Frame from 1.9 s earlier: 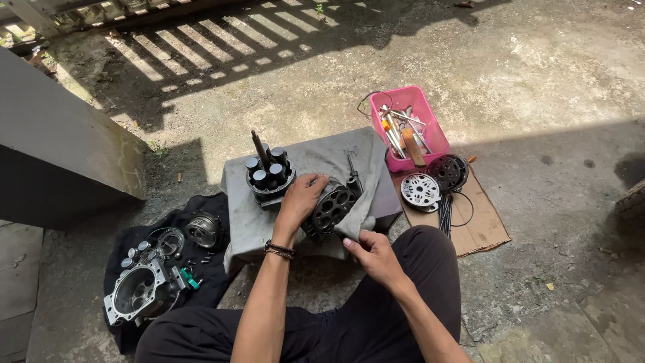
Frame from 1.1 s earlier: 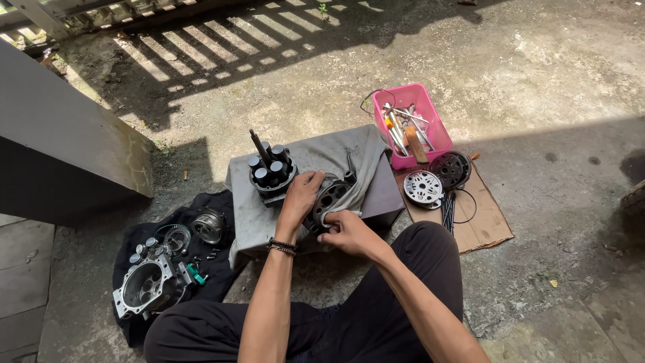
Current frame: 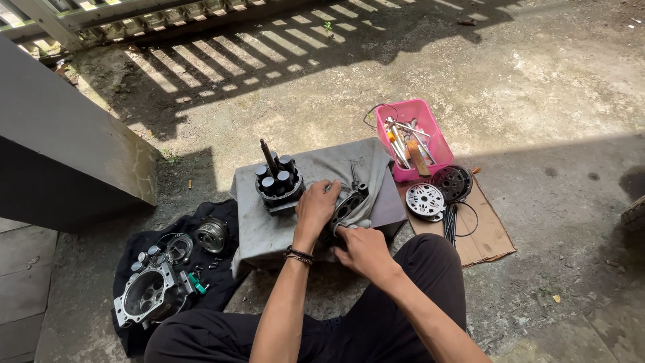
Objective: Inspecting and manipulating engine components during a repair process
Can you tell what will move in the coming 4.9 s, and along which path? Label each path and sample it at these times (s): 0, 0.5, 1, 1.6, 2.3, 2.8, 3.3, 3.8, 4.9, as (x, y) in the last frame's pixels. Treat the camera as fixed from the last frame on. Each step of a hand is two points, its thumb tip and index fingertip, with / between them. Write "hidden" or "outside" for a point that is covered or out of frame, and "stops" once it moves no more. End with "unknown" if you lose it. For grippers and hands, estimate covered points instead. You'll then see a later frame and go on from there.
round metal cylinder block with bores: (345, 210) (347, 213) (349, 217) (345, 216) (334, 214) (332, 233) (334, 235) (337, 230) (345, 222)
left hand: (338, 181)/(335, 201) (346, 187)/(343, 203) (346, 189)/(342, 209) (339, 187)/(335, 209) (314, 187)/(324, 198) (309, 204)/(316, 215) (307, 205)/(318, 214) (319, 202)/(325, 221) (333, 191)/(331, 214)
right hand: (339, 247)/(345, 240) (351, 244)/(347, 237) (339, 254)/(346, 256) (393, 230)/(400, 243) (392, 248)/(410, 265) (369, 247)/(380, 264) (374, 251)/(370, 246) (351, 259)/(351, 255) (367, 253)/(375, 251)

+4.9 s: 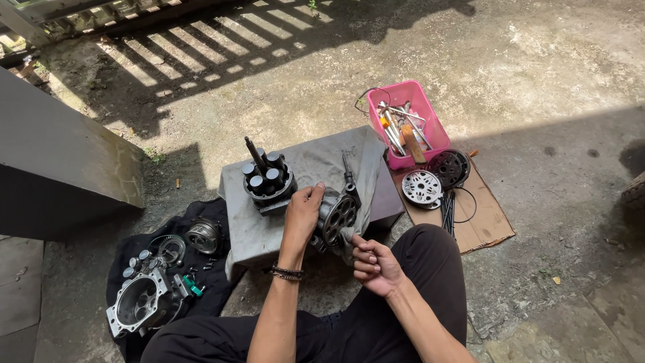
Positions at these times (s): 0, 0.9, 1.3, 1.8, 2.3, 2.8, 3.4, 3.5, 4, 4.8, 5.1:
right hand: (361, 248)/(369, 245) (350, 254)/(340, 245) (349, 248)/(348, 241) (349, 252)/(344, 245) (336, 249)/(338, 247) (334, 255)/(342, 245) (349, 247)/(337, 234) (357, 251)/(341, 235) (353, 242)/(351, 221) (352, 231)/(368, 237) (369, 234)/(383, 246)

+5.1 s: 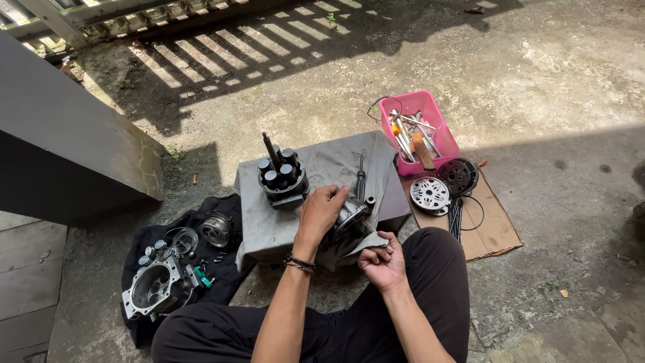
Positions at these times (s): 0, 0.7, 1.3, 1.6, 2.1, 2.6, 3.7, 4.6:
round metal cylinder block with bores: (348, 219) (348, 222) (348, 220) (349, 221) (351, 224) (346, 220) (362, 254) (362, 250)
left hand: (348, 188)/(340, 209) (345, 190)/(337, 209) (346, 189)/(340, 210) (346, 191)/(340, 212) (347, 194)/(337, 218) (338, 189)/(333, 210) (300, 277)/(279, 241) (324, 295)/(298, 223)
right hand: (380, 233)/(394, 246) (388, 246)/(401, 260) (373, 239)/(386, 250) (357, 241)/(356, 225) (376, 231)/(386, 244) (405, 245)/(413, 257) (406, 251)/(377, 238) (403, 250)/(377, 236)

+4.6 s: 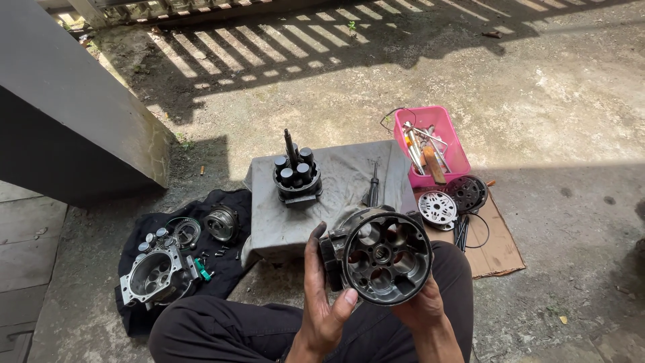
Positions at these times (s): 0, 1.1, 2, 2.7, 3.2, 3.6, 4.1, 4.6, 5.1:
round metal cylinder block with bores: (381, 256) (377, 260) (378, 269) (342, 280) (335, 282) (311, 276) (307, 273) (318, 255) (325, 250)
small dark piece of sandpaper: hidden hidden hidden hidden hidden hidden (372, 203) (371, 203) (383, 214)
left hand: (351, 295)/(326, 223) (345, 269)/(341, 241) (330, 279)/(328, 227) (336, 276)/(323, 243) (305, 294)/(317, 253) (286, 286)/(290, 261) (284, 284)/(288, 268) (296, 264)/(298, 248) (303, 259)/(306, 245)
right hand: (417, 260)/(392, 244) (405, 274)/(388, 261) (404, 315)/(409, 247) (350, 326)/(357, 272) (353, 313)/(349, 257) (373, 225)/(370, 218) (392, 205)/(403, 200) (369, 205)/(378, 196) (381, 221)/(380, 209)

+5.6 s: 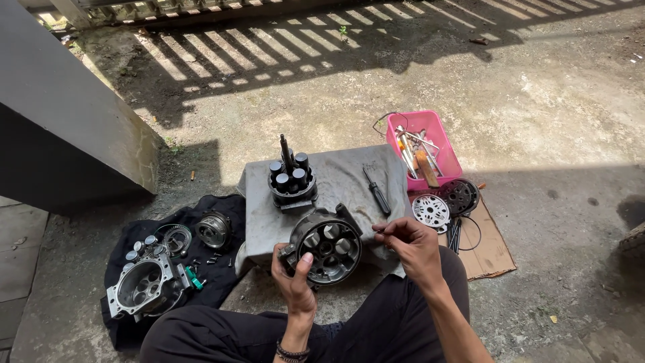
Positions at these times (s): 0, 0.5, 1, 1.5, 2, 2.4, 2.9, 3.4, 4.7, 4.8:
round metal cylinder block with bores: (326, 247) (332, 229) (337, 222) (344, 217) (346, 217) (346, 217) (348, 219) stops
left hand: (307, 256)/(304, 251) (327, 239)/(312, 232) (335, 228)/(319, 224) (348, 223)/(328, 218) (351, 226)/(330, 217) (347, 225)/(329, 218) (349, 228)/(332, 220) stops
right hand: (386, 237)/(386, 234) (371, 240)/(372, 232) (368, 229)/(375, 235) (366, 229)/(371, 232) (363, 234)/(364, 232) (366, 237)/(365, 229) (364, 236)/(369, 237) (355, 240)/(354, 237) (370, 255)/(361, 230) (371, 262)/(365, 234)

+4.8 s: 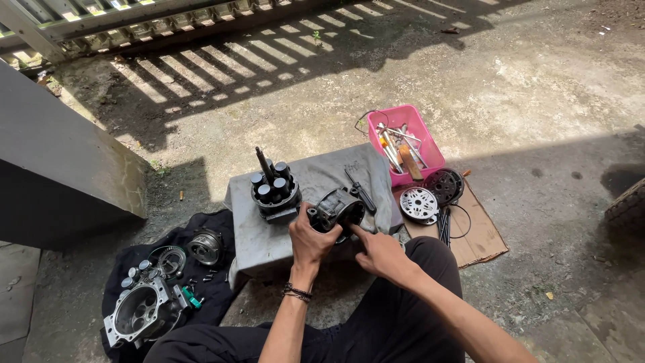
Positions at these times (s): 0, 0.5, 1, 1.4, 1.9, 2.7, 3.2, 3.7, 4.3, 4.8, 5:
right hand: (364, 253)/(356, 226) (362, 243)/(359, 227) (355, 239)/(352, 224) (374, 233)/(357, 214) (370, 225)/(369, 223) (370, 228)/(366, 222) (349, 249)/(348, 220) (356, 242)/(355, 230) (354, 237)/(352, 224) (350, 244)/(349, 227) (342, 244)/(341, 218)

